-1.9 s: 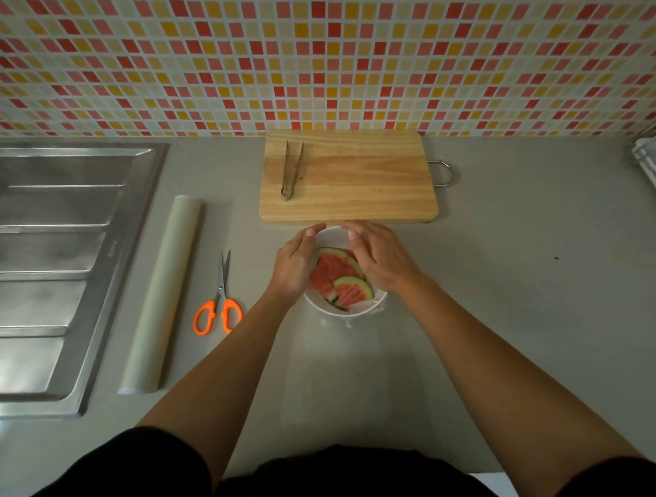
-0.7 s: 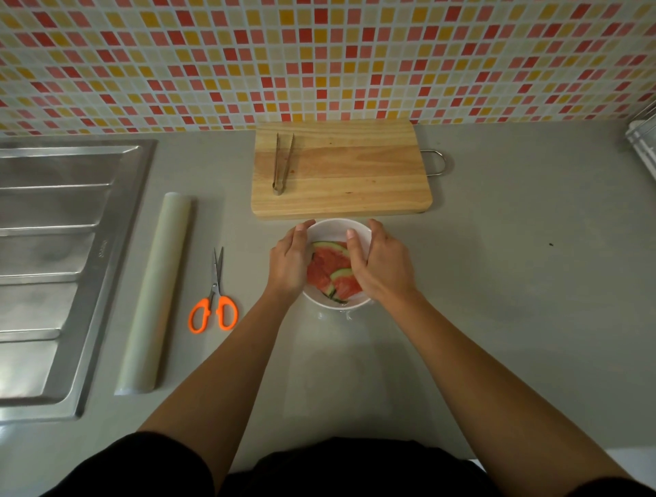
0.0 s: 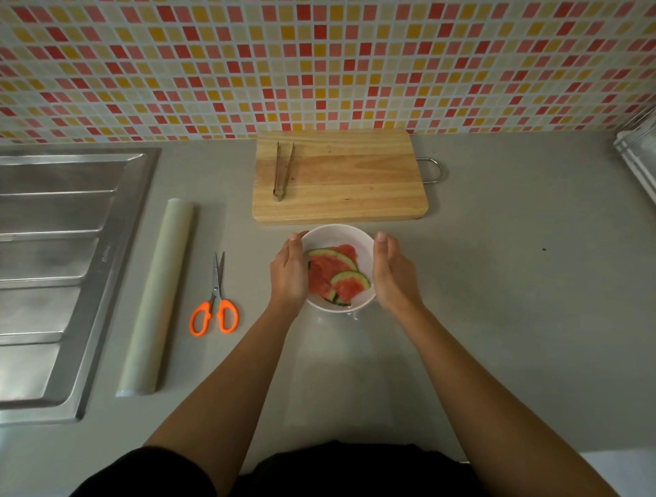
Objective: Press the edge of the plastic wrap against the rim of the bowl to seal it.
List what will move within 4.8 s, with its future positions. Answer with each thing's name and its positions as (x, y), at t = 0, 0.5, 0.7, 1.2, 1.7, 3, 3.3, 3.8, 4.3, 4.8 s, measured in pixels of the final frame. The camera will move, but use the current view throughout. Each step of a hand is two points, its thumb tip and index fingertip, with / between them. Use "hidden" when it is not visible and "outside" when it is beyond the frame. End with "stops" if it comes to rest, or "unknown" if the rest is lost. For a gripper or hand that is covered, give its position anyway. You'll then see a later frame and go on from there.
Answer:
white bowl of watermelon slices covered in plastic wrap: (338, 267) (337, 267) (339, 256) (341, 257) stops
left hand: (291, 235)/(317, 234) (282, 237)/(311, 234) (283, 247)/(312, 239) (289, 231)/(295, 227) (292, 236)/(308, 243) stops
right hand: (380, 235)/(375, 235) (384, 240)/(376, 239) (391, 203)/(377, 203) (394, 226)/(393, 252) (382, 241)/(381, 250) (394, 268)/(389, 272) (386, 257)/(390, 264) (388, 232)/(387, 258) (392, 229)/(390, 241) (383, 229)/(377, 217)

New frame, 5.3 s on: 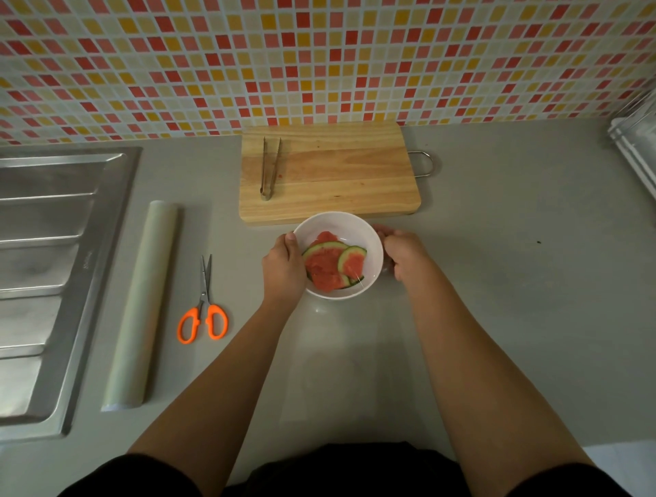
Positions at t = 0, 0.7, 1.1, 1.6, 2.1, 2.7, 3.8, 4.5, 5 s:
left hand: (285, 235)/(300, 244) (285, 234)/(300, 246) (286, 234)/(298, 245) (287, 233)/(300, 246) (288, 233)/(301, 246) (285, 236)/(302, 249) (274, 226)/(296, 227) (293, 225)/(299, 215) (293, 225)/(299, 217)
right hand: (378, 235)/(368, 228) (388, 213)/(387, 236) (380, 230)/(380, 232) (388, 247)/(381, 240) (332, 207)/(328, 191) (332, 215)/(343, 202) (347, 222)/(356, 199) (338, 219)/(352, 213) (350, 211)/(366, 245)

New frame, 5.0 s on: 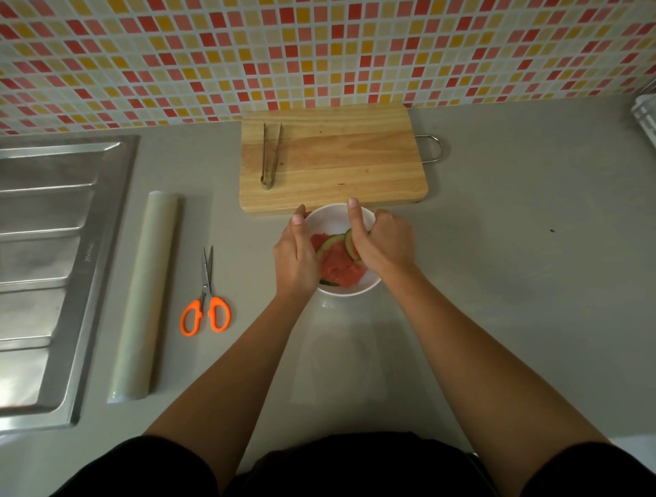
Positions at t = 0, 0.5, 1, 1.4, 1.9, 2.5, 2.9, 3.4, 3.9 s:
white bowl of watermelon slices covered in plastic wrap: (343, 250) (350, 252) (350, 256) (348, 257) (353, 259) (355, 259) (356, 260) (360, 265) (361, 266)
left hand: (294, 216)/(301, 207) (295, 212)/(310, 210) (297, 227)/(312, 222) (288, 233)/(316, 242) (307, 236)/(304, 223) (286, 225)/(301, 220) (301, 221)/(323, 216) (300, 212)/(328, 212) (317, 207)/(349, 222)
right hand: (353, 200)/(370, 236) (372, 208)/(354, 203) (382, 196)/(375, 239) (409, 194)/(396, 202) (379, 199)/(357, 210) (456, 190)/(402, 195) (407, 209)/(372, 214) (407, 202)/(369, 209) (387, 199)/(376, 247)

